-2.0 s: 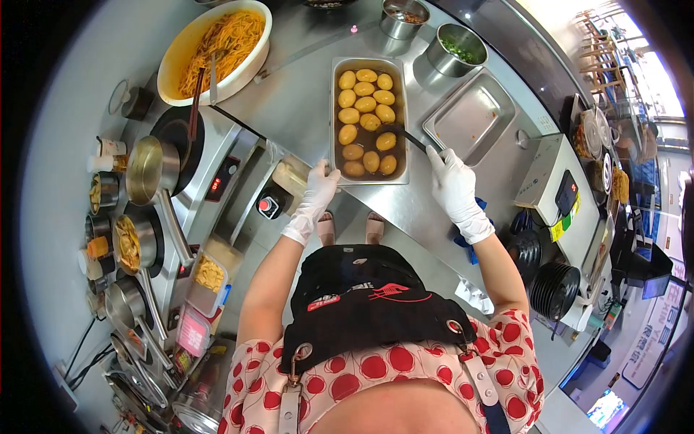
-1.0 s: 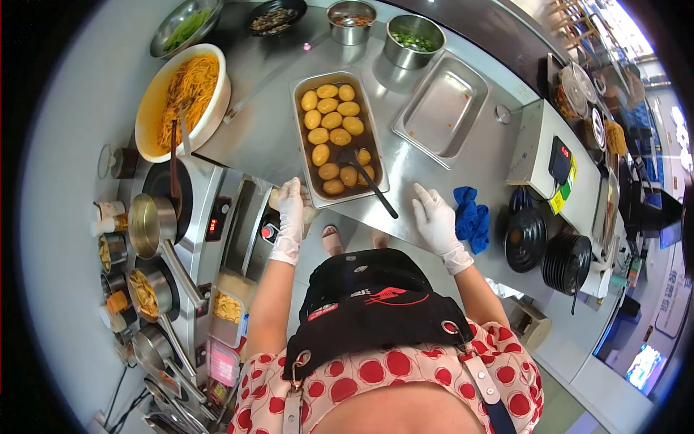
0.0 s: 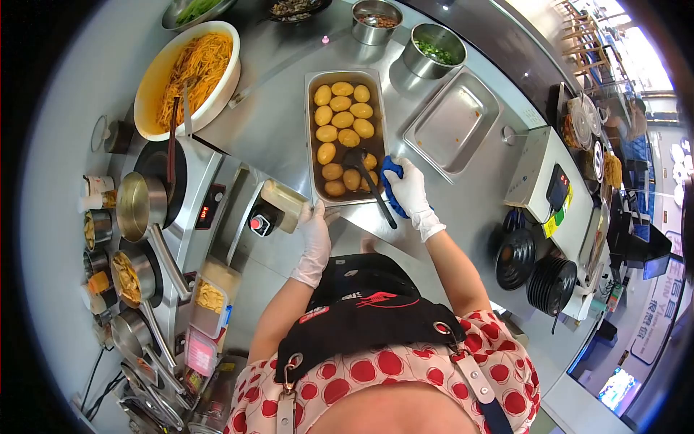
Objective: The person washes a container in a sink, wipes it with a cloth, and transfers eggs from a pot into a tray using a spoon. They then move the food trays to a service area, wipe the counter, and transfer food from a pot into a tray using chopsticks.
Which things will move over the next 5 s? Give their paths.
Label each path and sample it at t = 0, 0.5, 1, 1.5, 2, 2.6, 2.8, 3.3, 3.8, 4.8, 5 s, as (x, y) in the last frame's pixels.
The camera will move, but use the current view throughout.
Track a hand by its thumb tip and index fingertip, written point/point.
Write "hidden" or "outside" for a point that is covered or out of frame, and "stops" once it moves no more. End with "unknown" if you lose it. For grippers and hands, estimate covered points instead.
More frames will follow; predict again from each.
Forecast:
blue cloth: (393, 184) (395, 166) (393, 120) (395, 90) (359, 72) (354, 64) (357, 69) (317, 89) (296, 106) (274, 94) (242, 126)
left hand: (320, 201)/(324, 199) (316, 199)/(320, 196) (318, 202)/(321, 203) (318, 202)/(321, 201) (321, 202)/(323, 201) (315, 201)/(317, 200) (316, 201)/(318, 201) (312, 200)/(314, 198) (306, 199)/(308, 198) (311, 206)/(310, 201) (290, 208)/(291, 204)
right hand: (388, 171)/(394, 162) (379, 129)/(390, 128) (375, 76)/(384, 79) (379, 55)/(381, 51) (322, 72)/(325, 71) (322, 60)/(324, 61) (323, 70)/(327, 71) (302, 92)/(300, 91) (299, 159)/(298, 161) (252, 94)/(249, 92) (220, 121)/(218, 118)

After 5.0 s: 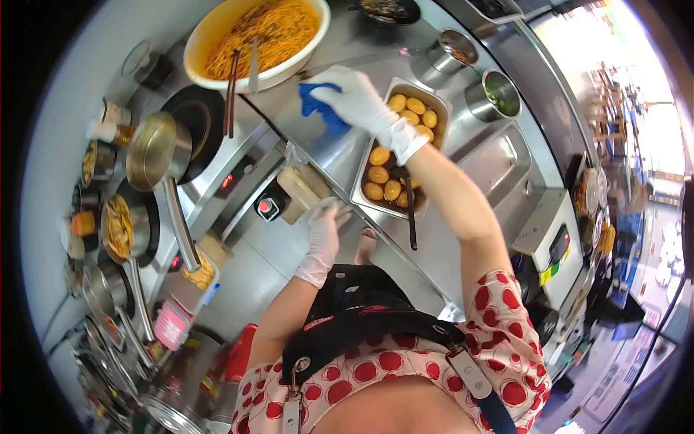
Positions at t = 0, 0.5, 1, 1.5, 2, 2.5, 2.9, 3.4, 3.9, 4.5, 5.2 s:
blue cloth: (322, 106) (422, 263) (455, 245) stops
black tray with lidded bowls: (583, 204) (583, 204) (583, 204) (583, 204) (583, 204) (583, 204) (583, 204) (580, 202) (577, 175) (555, 121) (550, 102)
left hand: (335, 204)/(336, 200) (406, 277)/(414, 262) (397, 198)/(398, 191) (351, 142)/(351, 143) (330, 127)/(332, 122) (451, 151)/(445, 141) (476, 176)/(469, 167) (481, 171)/(475, 164) (482, 170)/(477, 164) (447, 174)/(442, 166) (415, 179)/(408, 170)
right hand: (316, 93)/(311, 89) (490, 274)/(483, 259) (491, 264)/(494, 259) (447, 211)/(444, 206) (522, 253)/(517, 248) (589, 261)/(586, 259) (586, 251)/(585, 254) (581, 250)/(583, 251) (581, 224)/(585, 227) (574, 172)/(576, 174) (572, 157)/(575, 158)

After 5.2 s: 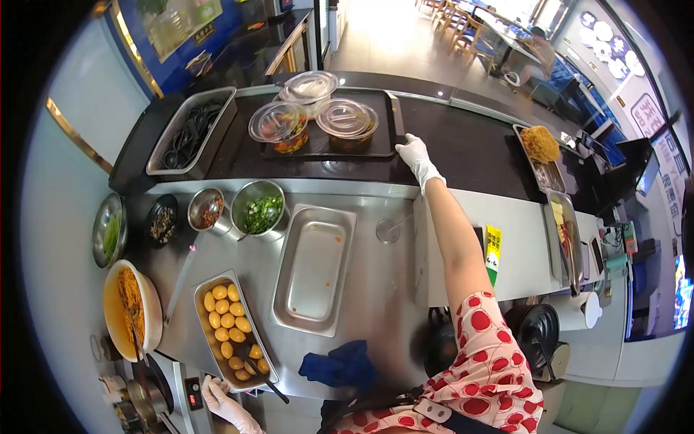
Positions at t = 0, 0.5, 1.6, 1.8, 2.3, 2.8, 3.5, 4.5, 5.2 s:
steel pan of braised eggs: (234, 331) (234, 331) (234, 331) (234, 331) (237, 332) (233, 334) (235, 349) (232, 374) (328, 392)
blue cloth: (338, 366) (338, 366) (332, 362) (336, 356) (330, 359) (322, 365) (281, 338) hidden (364, 349)
left hand: (210, 383)/(209, 375) (199, 367)/(198, 359) (211, 367)/(215, 366) (214, 363)/(218, 362) (226, 360)/(225, 361) (225, 363)/(222, 363) (226, 378)/(223, 372) (217, 405)/(212, 402) (300, 430)/(298, 419)
right hand: (396, 145)/(404, 138) (396, 198)/(400, 192) (341, 391)/(336, 371) (339, 383)/(334, 365) (336, 380)/(334, 370) (321, 382)/(320, 363) (267, 356)/(261, 340) (264, 399)/(247, 391) (399, 386)/(392, 372)

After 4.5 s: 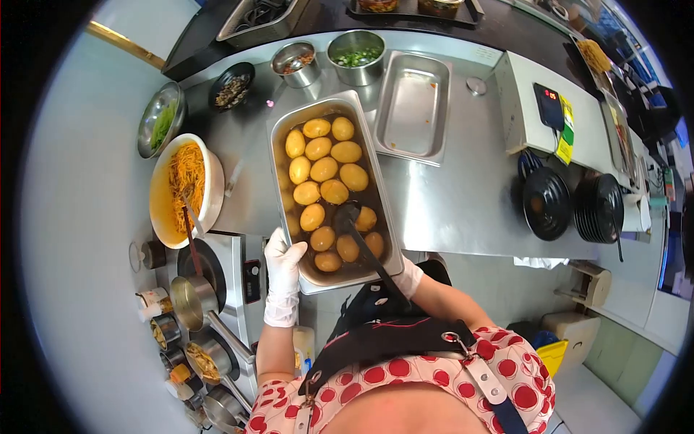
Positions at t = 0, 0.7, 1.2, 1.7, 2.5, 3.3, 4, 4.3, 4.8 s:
steel pan of braised eggs: (334, 193) (468, 196) (569, 162) (625, 143) (653, 138) (629, 107) (622, 101) (618, 98) (612, 91)
left hand: (306, 242)/(300, 237) (432, 246)/(432, 227) (556, 195)/(557, 181) (630, 162)/(631, 153) (656, 149)/(656, 146) (628, 114)/(628, 110) (616, 87)/(614, 86) (595, 83)/(588, 84) (582, 78)/(581, 82)
right hand: (375, 221)/(349, 218) (521, 203)/(508, 193) (637, 242)/(626, 237) (671, 233)/(664, 231) (675, 178)/(670, 176) (645, 125)/(644, 126) (639, 118)/(637, 120) (635, 115)/(634, 117) (630, 109)/(628, 111)

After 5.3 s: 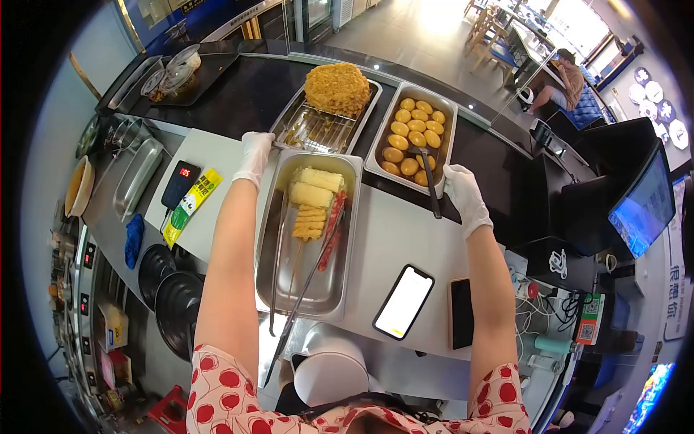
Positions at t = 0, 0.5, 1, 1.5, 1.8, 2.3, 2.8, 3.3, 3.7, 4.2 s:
steel pan of braised eggs: (413, 138) (383, 127) (363, 118) (356, 115) (355, 116) (382, 124) (427, 148) (444, 161) (449, 157) (447, 155)
steel rack tray with fried cutlets: (327, 115) (307, 112) (301, 107) (298, 98) (293, 97) (288, 93) stops
steel pan of skewers with tongs: (309, 232) (298, 233) (294, 237) stops
left hand: (275, 133)/(274, 139) (255, 134)/(254, 138) (267, 130)/(269, 133) (267, 125)/(268, 125) (260, 123)/(263, 125) (240, 136)/(238, 134) (229, 168)/(234, 170) (214, 229)/(217, 225) (240, 281)/(228, 268) (256, 278)/(253, 272)
right hand: (445, 165)/(440, 169) (416, 149)/(412, 152) (392, 138)/(388, 142) (384, 134)/(381, 138) (383, 132)/(381, 137) (412, 146)/(411, 151) (455, 174)/(453, 179) (470, 189)/(465, 191) (473, 185)/(469, 189) (450, 294)/(479, 276)

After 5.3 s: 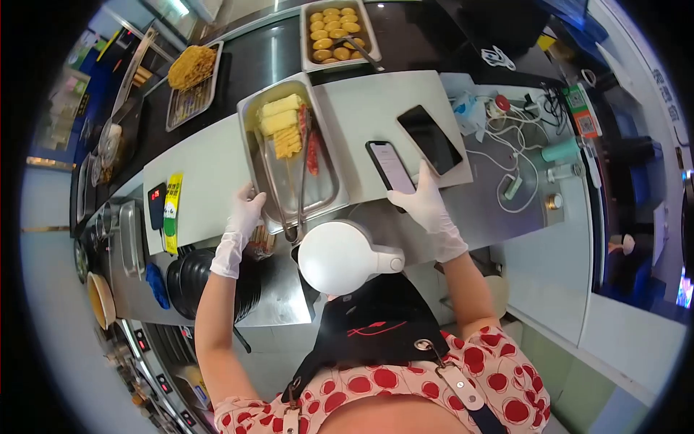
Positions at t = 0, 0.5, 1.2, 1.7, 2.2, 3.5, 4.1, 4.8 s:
phone with lit screen: (391, 171) (486, 211) (483, 203) (483, 203) (483, 203) hidden hidden hidden
phone with dark screen: (429, 140) (429, 140) (429, 140) (438, 154) (439, 220) hidden hidden hidden
left hand: (265, 195)/(260, 184) (242, 192)/(234, 181) (188, 378)/(171, 367) (201, 411)/(191, 403) (217, 410)/(207, 404) (205, 384)/(204, 379) (155, 363)/(156, 359) (126, 276)/(132, 275)
right hand: (392, 196)/(423, 162) (475, 228)/(507, 218) (498, 174)/(523, 158) (436, 185)/(464, 155) (433, 241)/(456, 227) (158, 360)/(151, 353) (156, 286)/(152, 280) (151, 286)/(148, 272)

